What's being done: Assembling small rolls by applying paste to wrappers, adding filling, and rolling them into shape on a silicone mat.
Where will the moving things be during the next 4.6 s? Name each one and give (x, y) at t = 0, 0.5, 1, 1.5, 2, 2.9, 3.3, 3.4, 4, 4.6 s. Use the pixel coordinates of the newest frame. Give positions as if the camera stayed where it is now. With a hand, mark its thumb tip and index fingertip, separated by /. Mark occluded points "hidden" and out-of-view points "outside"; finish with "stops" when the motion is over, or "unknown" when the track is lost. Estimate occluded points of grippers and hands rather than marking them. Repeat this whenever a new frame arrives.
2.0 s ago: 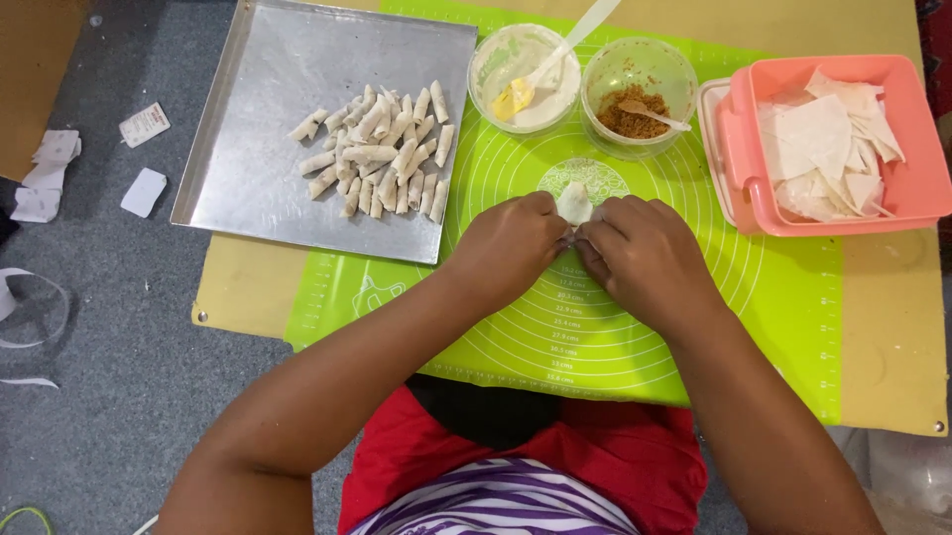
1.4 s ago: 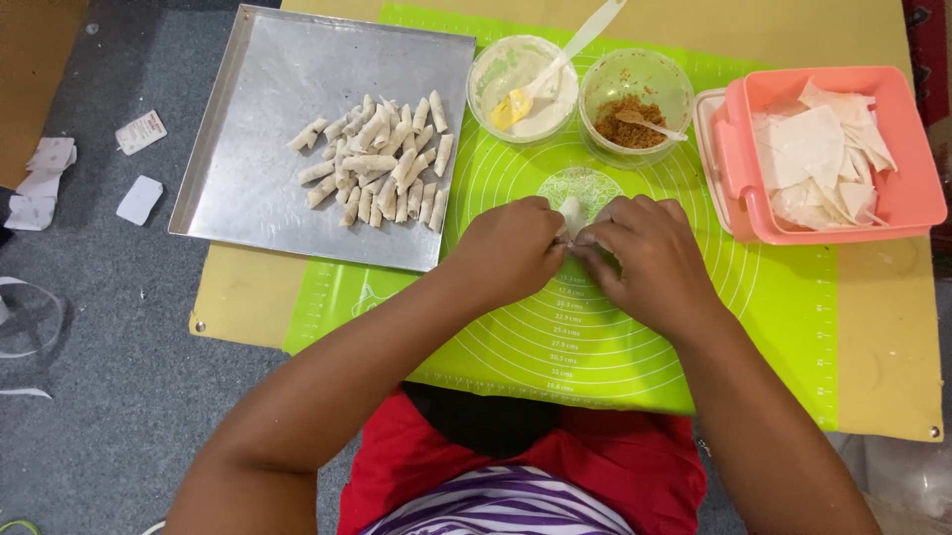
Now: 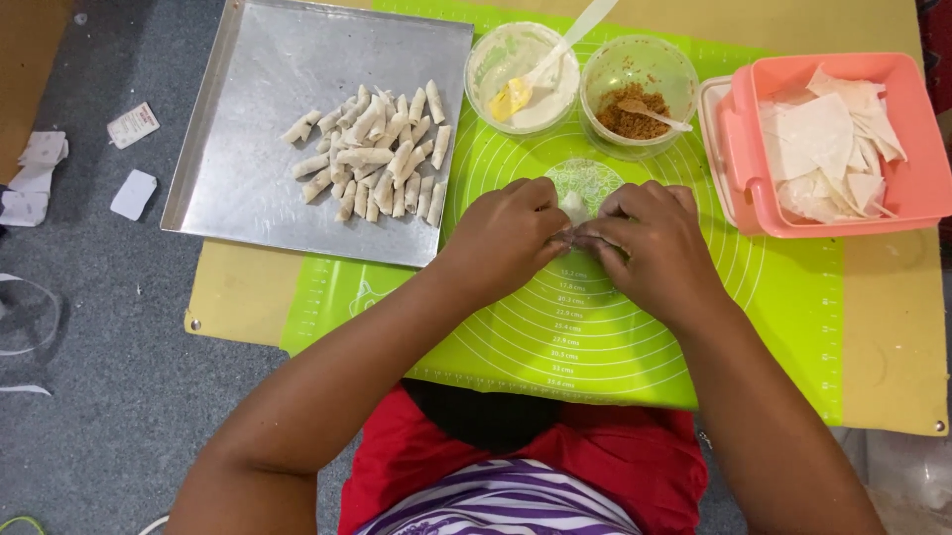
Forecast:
left hand: (559, 242)/(560, 230) (556, 234)/(549, 234) (559, 231)/(546, 233) (559, 226)/(543, 234) (560, 228)/(556, 224) (556, 230)/(553, 224) (561, 231)/(557, 221) (559, 231)/(556, 221) (562, 225)/(551, 220) (563, 211)/(554, 210)
right hand: (595, 241)/(589, 237) (592, 241)/(589, 232) (594, 240)/(592, 231) (597, 237)/(594, 229) (597, 239)/(594, 227) (592, 235)/(592, 227) (596, 231)/(596, 223) (597, 231)/(598, 222) (591, 218)/(596, 216) (595, 222)/(594, 213)

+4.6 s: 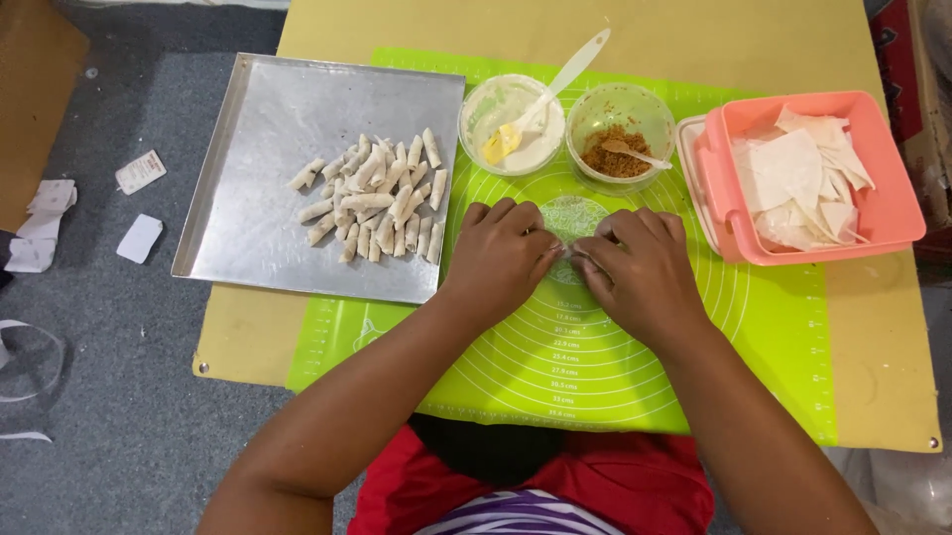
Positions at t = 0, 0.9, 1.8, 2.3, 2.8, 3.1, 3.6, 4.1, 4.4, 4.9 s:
filled wrapper roll: (567, 250) (581, 223) (591, 232) (588, 248) (550, 213) (503, 223) (296, 176) hidden hidden hidden
left hand: (554, 248)/(545, 246) (559, 232)/(562, 227) (580, 243)/(580, 233) (573, 242)/(577, 226) (549, 228)/(553, 212) (509, 233)/(501, 220) (306, 174)/(302, 157) (308, 190)/(307, 176) (341, 174)/(332, 146) (704, 242)/(713, 195)
right hand: (584, 257)/(583, 249) (599, 237)/(595, 220) (594, 243)/(595, 237) (598, 251)/(592, 234) (618, 228)/(614, 203) (598, 252)/(592, 217) (428, 257)/(413, 218) (416, 265)/(405, 229) (480, 245)/(479, 231) (798, 190)/(802, 161)

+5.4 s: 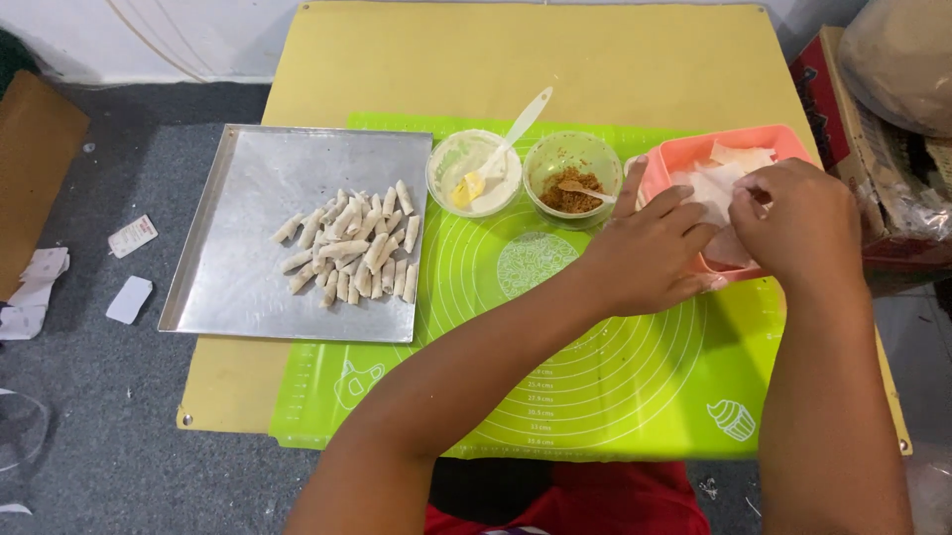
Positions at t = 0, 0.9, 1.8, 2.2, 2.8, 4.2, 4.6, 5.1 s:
triangular pastry wrapper: (717, 190) (548, 266) (532, 310) (518, 297) (521, 291) (521, 291) (521, 291) (523, 302)
clear tub of white paste: (474, 172) (474, 172) (474, 172) (480, 185) (504, 196) (471, 183) stops
pastry brush with yellow bristles: (501, 149) (501, 149) (501, 149) (518, 173) (550, 195) (646, 208) (623, 220) (614, 229)
left hand: (716, 283)/(713, 229) (530, 261)/(534, 242) (444, 200)/(408, 166) (436, 208)/(404, 165) (443, 218)/(435, 173) (429, 207)/(415, 174) (477, 233)/(458, 239) (513, 308)/(492, 292)
right hand: (747, 192)/(749, 198) (560, 259)/(557, 246) (558, 308)/(552, 288) (545, 313)/(541, 288) (585, 226)/(593, 182) (673, 190)/(655, 201) (641, 194)/(625, 206) (629, 199)/(612, 214)

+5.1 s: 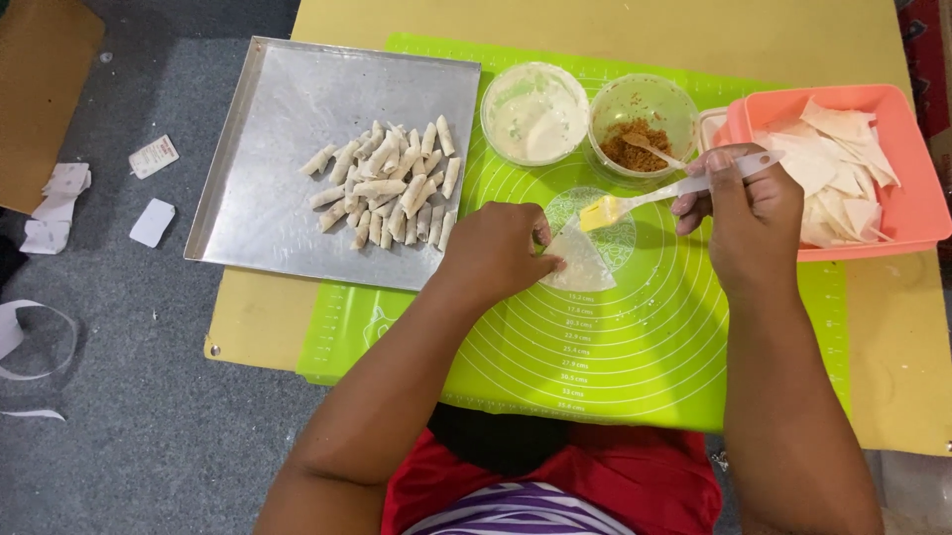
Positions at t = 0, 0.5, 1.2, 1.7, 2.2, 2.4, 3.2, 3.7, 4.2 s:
pastry brush with yellow bristles: (680, 189) (663, 189) (666, 188) (651, 196) (653, 189) (671, 184) (675, 185) (662, 187) (710, 123)
left hand: (563, 267)/(541, 247) (565, 267)/(540, 249) (564, 268)/(542, 249) (562, 267)/(540, 249) (562, 267)/(540, 249) (563, 267)/(540, 249) (564, 268)/(541, 250) (564, 268)/(539, 249) (562, 218)/(536, 203)
right hand: (721, 155)/(695, 171) (697, 159)/(676, 176) (702, 164)/(682, 179) (680, 176)/(662, 186) (680, 169)/(661, 179) (709, 160)/(687, 174) (712, 159)/(689, 175) (692, 165)/(670, 186) (787, 137)/(759, 122)

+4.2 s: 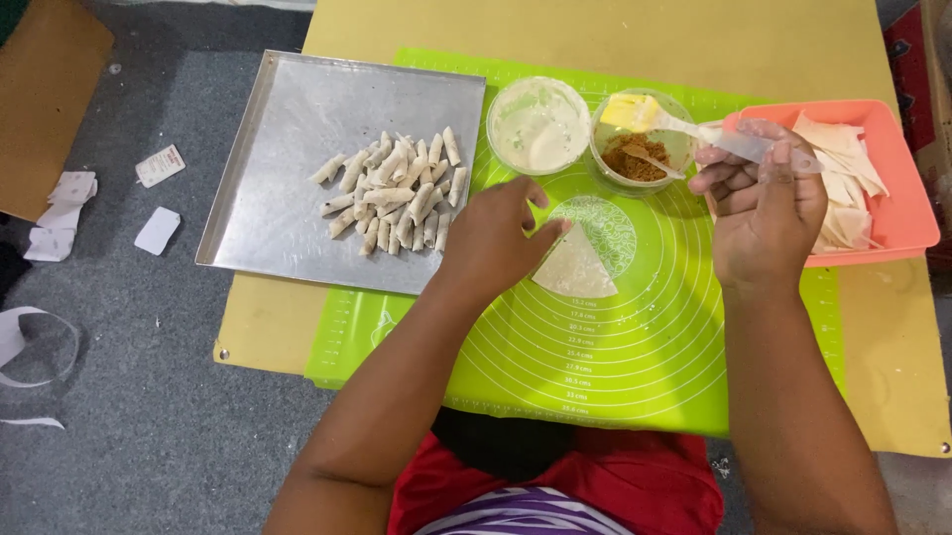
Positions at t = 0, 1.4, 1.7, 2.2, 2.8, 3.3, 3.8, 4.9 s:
pastry brush with yellow bristles: (707, 134) (586, 91) stops
clear tub of brown filling: (643, 141) (643, 141) (652, 142) (648, 143) (654, 146) (650, 148) (648, 152) (643, 160)
small spoon: (653, 160) (663, 162) (684, 163) (683, 160) (685, 159) (687, 161) (674, 169) (664, 186)
left hand: (566, 224)/(541, 209) (598, 201)/(574, 155) (604, 187)/(608, 158) (610, 185)/(615, 175) (611, 194)/(617, 172) (611, 196)/(616, 181) (614, 185)/(610, 169) (604, 186)/(593, 141)
right hand: (779, 146)/(753, 132) (681, 175)/(684, 172) (709, 159)/(711, 159) (703, 158)/(707, 169) (706, 156)/(713, 172) (711, 159)/(717, 171) (697, 166)/(701, 176) (681, 177)/(687, 183)

